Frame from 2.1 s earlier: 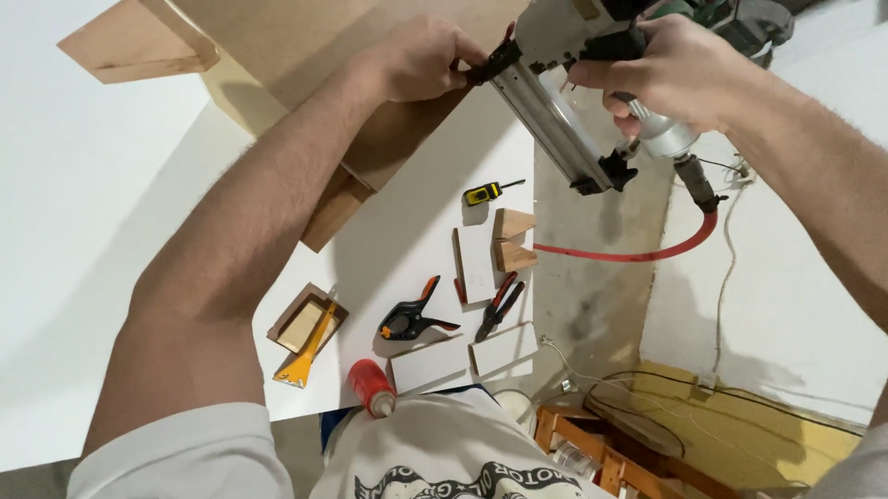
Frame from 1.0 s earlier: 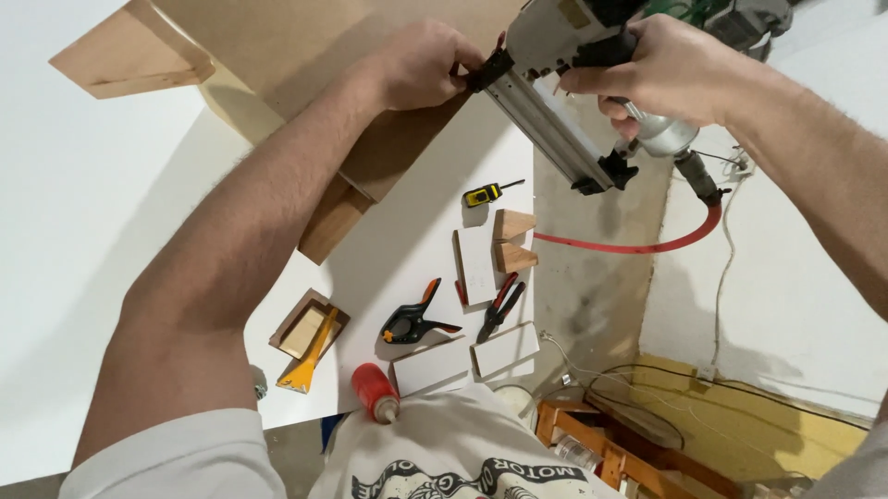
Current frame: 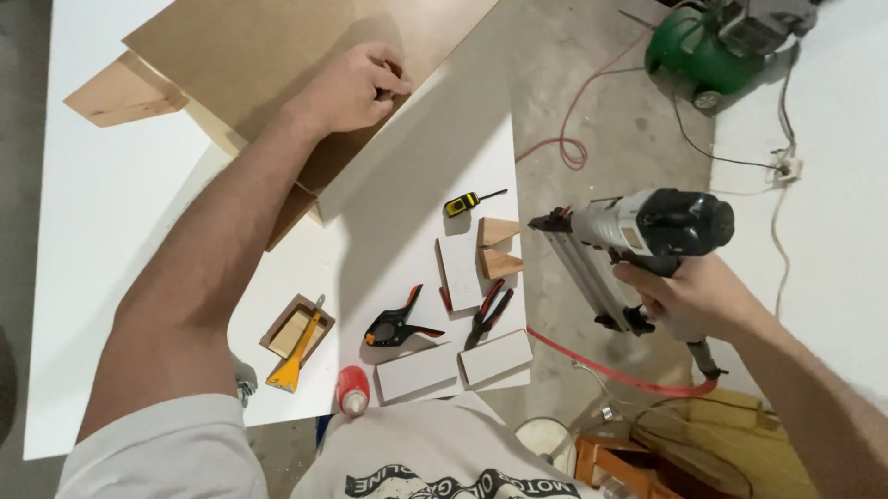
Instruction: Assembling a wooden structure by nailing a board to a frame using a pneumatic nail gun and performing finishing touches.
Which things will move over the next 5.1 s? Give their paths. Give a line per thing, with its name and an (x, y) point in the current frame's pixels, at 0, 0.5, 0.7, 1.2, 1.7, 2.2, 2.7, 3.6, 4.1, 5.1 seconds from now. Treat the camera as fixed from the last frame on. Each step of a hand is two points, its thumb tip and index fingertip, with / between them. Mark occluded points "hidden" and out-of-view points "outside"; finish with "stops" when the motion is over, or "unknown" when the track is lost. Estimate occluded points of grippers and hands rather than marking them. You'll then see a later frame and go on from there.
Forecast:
pneumatic nail gun: (631, 249) (644, 243) (591, 201) (403, 108) (388, 108) (390, 105) (387, 101) (566, 274) (457, 256) (455, 275)
crumpled patterned rag: (244, 381) (244, 381) (244, 381) (244, 381) (244, 381) (244, 381) (244, 381) (244, 381) (239, 360) (411, 267)
left hand: (383, 93)/(412, 95) (306, 121)/(338, 123) (328, 129)/(352, 133) (349, 133)/(371, 143) (346, 132)/(377, 143) (342, 133)/(375, 142) (343, 135)/(377, 141) (332, 127)/(357, 116) (225, 361)/(217, 349) (419, 268)/(387, 282)
right hand: (619, 267)/(655, 302) (625, 262)/(654, 288) (576, 237)/(594, 246) (413, 151)/(456, 177) (404, 141)/(450, 174) (403, 136)/(448, 163) (399, 135)/(436, 155) (579, 309)/(576, 308) (474, 283)/(464, 255) (542, 298)/(532, 276)

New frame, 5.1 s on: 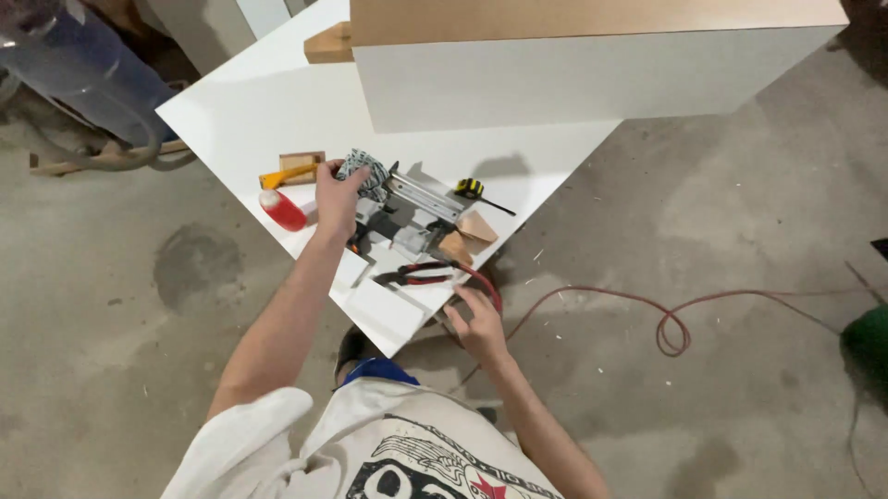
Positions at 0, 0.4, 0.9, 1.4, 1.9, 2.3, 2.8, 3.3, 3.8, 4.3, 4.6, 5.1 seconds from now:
crumpled patterned rag: (364, 172) (338, 107) (332, 55) (413, 70) (561, 66) (706, 62) (837, 59) (869, 100) (839, 121) outside outside (742, 116)
left hand: (361, 166)/(340, 163) (345, 120)/(334, 119) (339, 73)/(337, 70) (421, 84)/(417, 82) (568, 75)/(560, 76) (708, 74)/(701, 74) (829, 79)/(824, 73) (860, 103)/(845, 94) (812, 128)/(809, 120) (808, 3)/outside (767, 10)/(764, 6) (757, 13)/(753, 7)
right hand: (444, 308)/(452, 285) (537, 348)/(537, 332) (636, 282)/(629, 274) (684, 213)/(673, 210) (752, 186)/(737, 181) (798, 178)/(780, 174) (805, 174)/(790, 171) outside/(857, 85) (853, 128)/(862, 99) outside outside (742, 116)/(739, 109)

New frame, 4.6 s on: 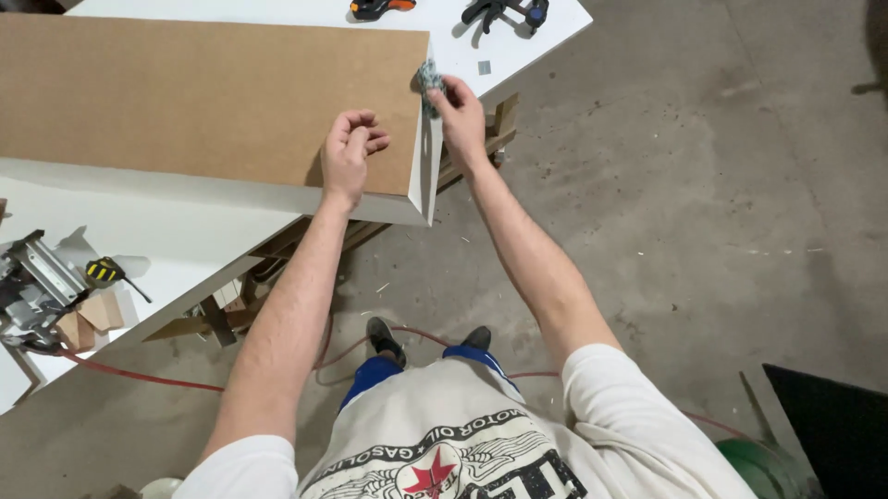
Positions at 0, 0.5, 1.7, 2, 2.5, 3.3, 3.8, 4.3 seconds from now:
crumpled patterned rag: (430, 83) (442, 223) (455, 157) (432, 217) (427, 152) (322, 313) (126, 409) (13, 349)
left hand: (362, 127)/(371, 118) (353, 127)/(362, 115) (352, 129)/(365, 118) (355, 128)/(367, 117) (354, 125)/(366, 112) (300, 346)/(276, 318) (110, 422)/(103, 424) outside
right hand: (431, 91)/(432, 80) (445, 222)/(448, 212) (456, 161)/(462, 149) (432, 221)/(438, 212) (426, 166)/(432, 151) (321, 325)/(322, 315) (251, 406)/(256, 404) (155, 367)/(159, 370)

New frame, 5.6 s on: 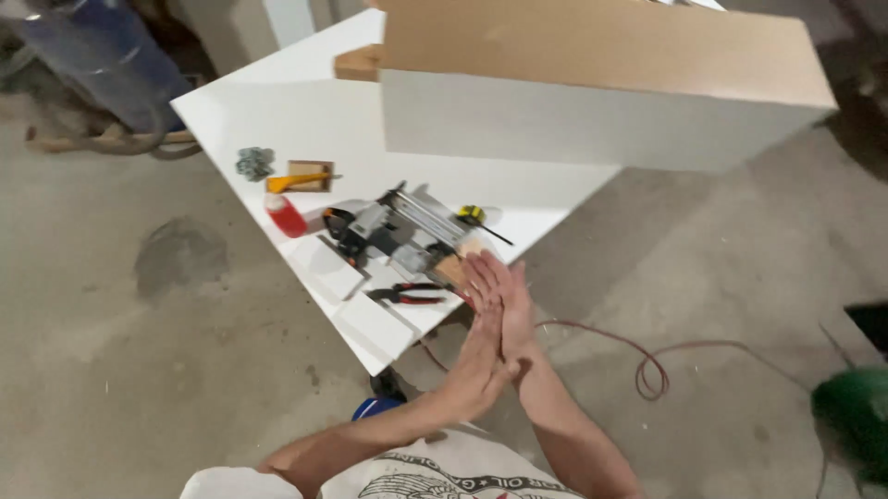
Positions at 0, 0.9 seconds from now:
left hand: (501, 343)/(496, 299) (768, 490)/(778, 406)
right hand: (512, 280)/(476, 266) (799, 379)/(722, 340)

